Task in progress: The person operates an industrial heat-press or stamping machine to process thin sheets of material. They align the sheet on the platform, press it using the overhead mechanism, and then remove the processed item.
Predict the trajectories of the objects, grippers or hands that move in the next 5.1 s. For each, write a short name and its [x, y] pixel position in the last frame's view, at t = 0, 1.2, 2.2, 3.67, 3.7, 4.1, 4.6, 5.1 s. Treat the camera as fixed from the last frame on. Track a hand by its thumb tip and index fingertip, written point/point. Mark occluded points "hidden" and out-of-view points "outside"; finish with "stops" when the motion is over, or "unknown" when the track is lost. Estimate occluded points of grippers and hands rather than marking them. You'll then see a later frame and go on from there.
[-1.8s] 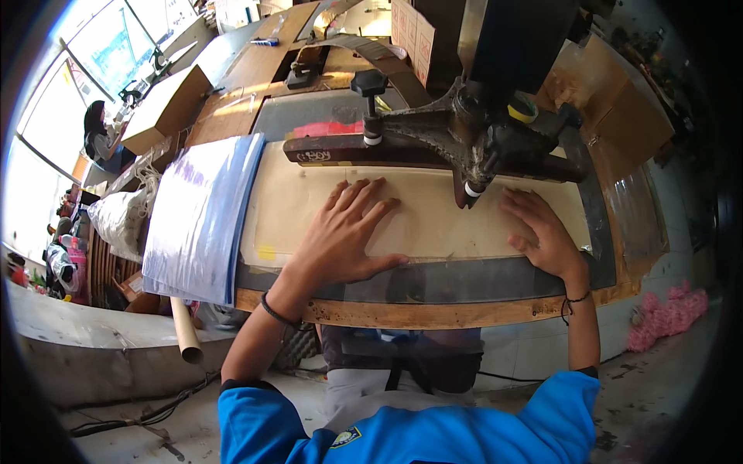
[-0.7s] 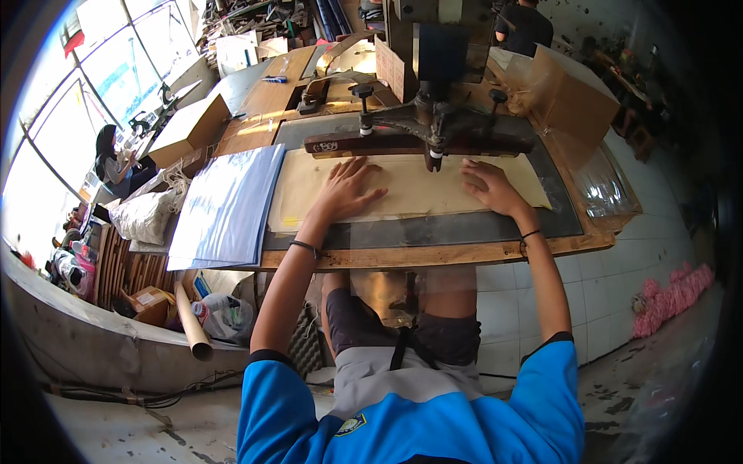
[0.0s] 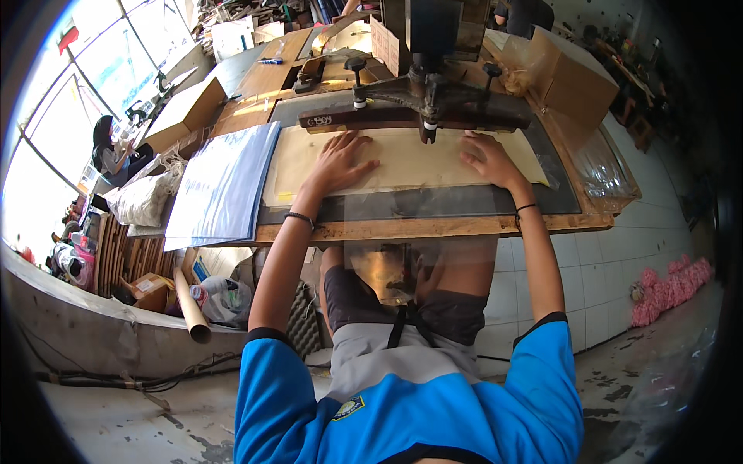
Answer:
left hand: [376, 164]/[366, 138] [358, 170]/[350, 148] [357, 171]/[347, 145] unknown
right hand: [462, 155]/[462, 140] [473, 159]/[472, 148] [470, 153]/[469, 143] [498, 183]/[498, 180] stops

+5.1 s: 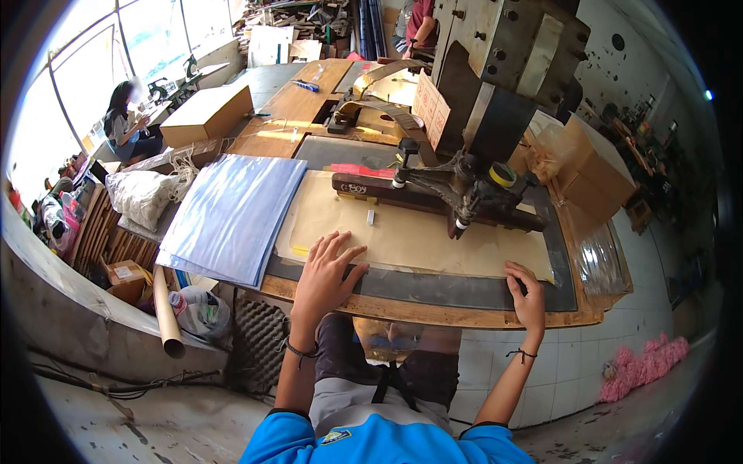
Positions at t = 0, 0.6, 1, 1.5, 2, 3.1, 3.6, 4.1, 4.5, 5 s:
left hand: [364, 268]/[362, 248] [363, 266]/[359, 248] [229, 310]/[181, 279] outside/[149, 458] outside/[166, 458] [239, 459]/[180, 436] [236, 439]/[185, 407] [381, 257]/[380, 225] [382, 276]/[376, 245] [381, 270]/[377, 244]
right hand: [508, 277]/[507, 271] [508, 276]/[508, 270] [608, 321]/[612, 289] [624, 422]/[651, 379] [628, 412]/[651, 370] [633, 396]/[653, 358] [636, 379]/[653, 341] [518, 260]/[517, 245] [485, 274]/[486, 256] [484, 271]/[485, 255]

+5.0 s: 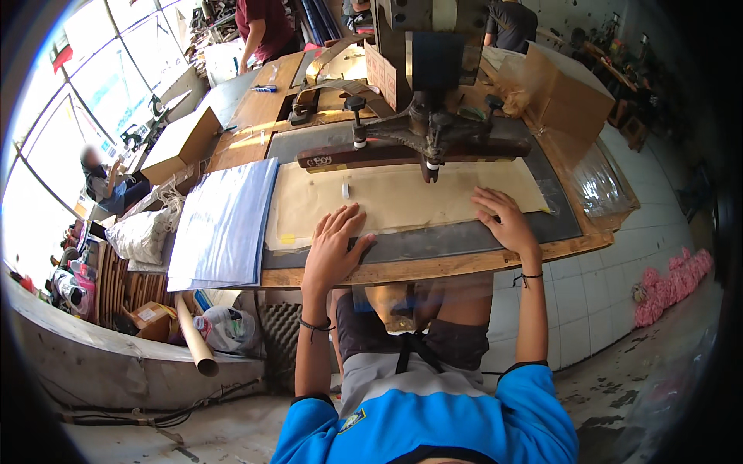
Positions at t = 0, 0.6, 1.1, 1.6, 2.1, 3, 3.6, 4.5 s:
left hand: [370, 237]/[360, 214] [373, 202]/[360, 177] [375, 202]/[362, 172] [371, 199]/[360, 172] [358, 219]/[350, 200] [353, 227]/[345, 212] [351, 234]/[346, 218] [344, 234]/[343, 223]
right hand: [475, 214]/[473, 198] [471, 193]/[470, 177] [458, 186]/[458, 170] [466, 182]/[465, 170] [476, 199]/[475, 188] [485, 199]/[483, 191] [489, 210]/[486, 203] [490, 213]/[487, 206]

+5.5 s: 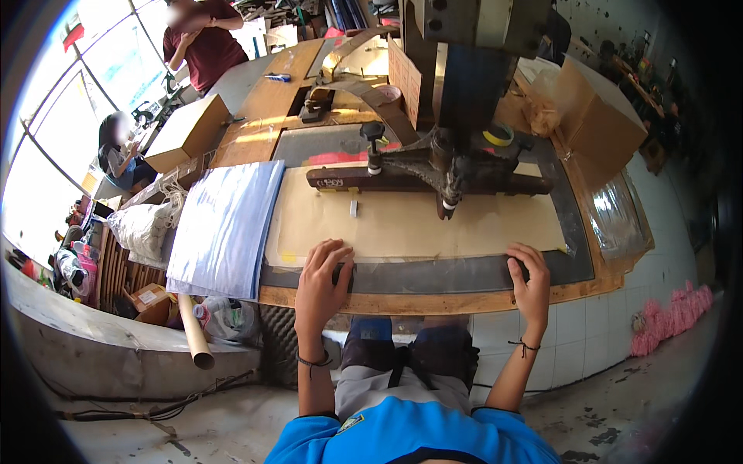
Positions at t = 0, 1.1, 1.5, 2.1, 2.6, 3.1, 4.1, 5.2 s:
left hand: [348, 265]/[349, 252] [345, 265]/[345, 257] [342, 266]/[344, 258] [344, 266]/[345, 257] [346, 264]/[347, 255] [347, 264]/[348, 254] [354, 264]/[352, 250] [417, 266]/[414, 245]
right hand: [510, 260]/[510, 255] [509, 262]/[508, 258] [507, 262]/[506, 256] [509, 261]/[507, 256] [509, 261]/[509, 256] [508, 258]/[508, 254] [444, 295]/[448, 262] [475, 270]/[479, 246]

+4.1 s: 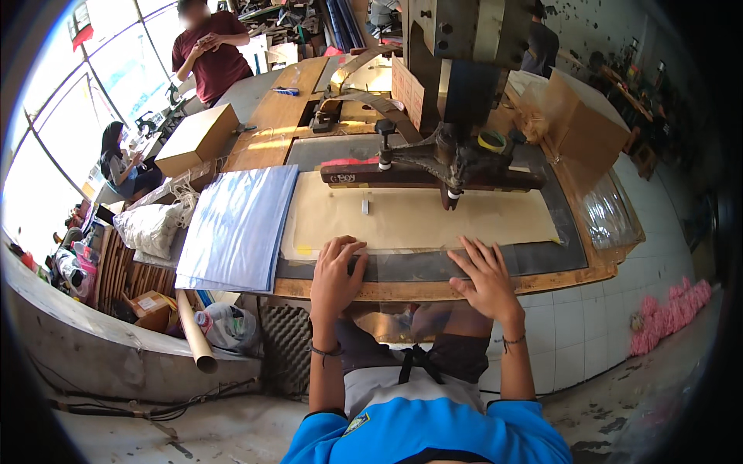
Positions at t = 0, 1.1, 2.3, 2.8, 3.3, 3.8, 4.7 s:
left hand: [364, 257]/[361, 244] [422, 258]/[418, 238] [411, 289]/[425, 262] [393, 299]/[397, 271] [389, 281]/[382, 270] [395, 279]/[394, 264] [367, 261]/[361, 261]
right hand: [448, 284]/[450, 253] [475, 261]/[477, 240] [440, 290]/[428, 264] [460, 302]/[457, 268] [474, 277]/[477, 258] [461, 277]/[464, 259] [489, 253]/[487, 251]

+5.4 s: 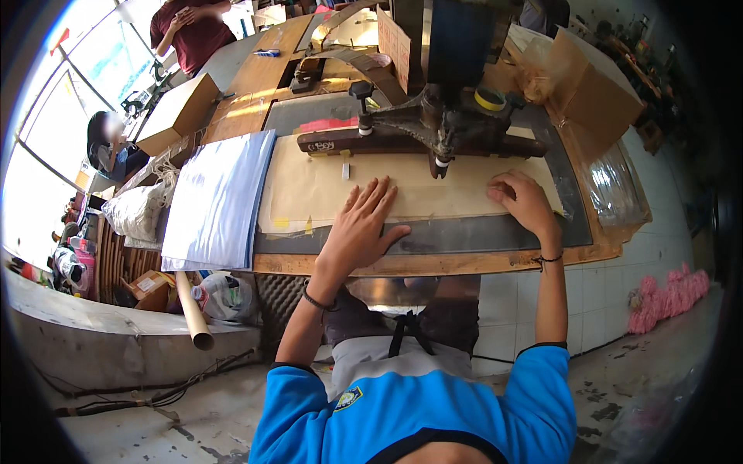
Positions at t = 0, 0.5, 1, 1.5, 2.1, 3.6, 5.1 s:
left hand: [403, 226]/[390, 184] [397, 226]/[380, 188] [378, 220]/[357, 190] [392, 226]/[372, 185] [387, 199]/[369, 163] [354, 241]/[353, 217] [368, 258]/[354, 216]
right hand: [493, 194]/[495, 187] [451, 223]/[456, 189] [485, 217]/[494, 187] [475, 202]/[479, 177] [472, 193]/[475, 169] [496, 218]/[493, 209] [493, 226]/[494, 208]

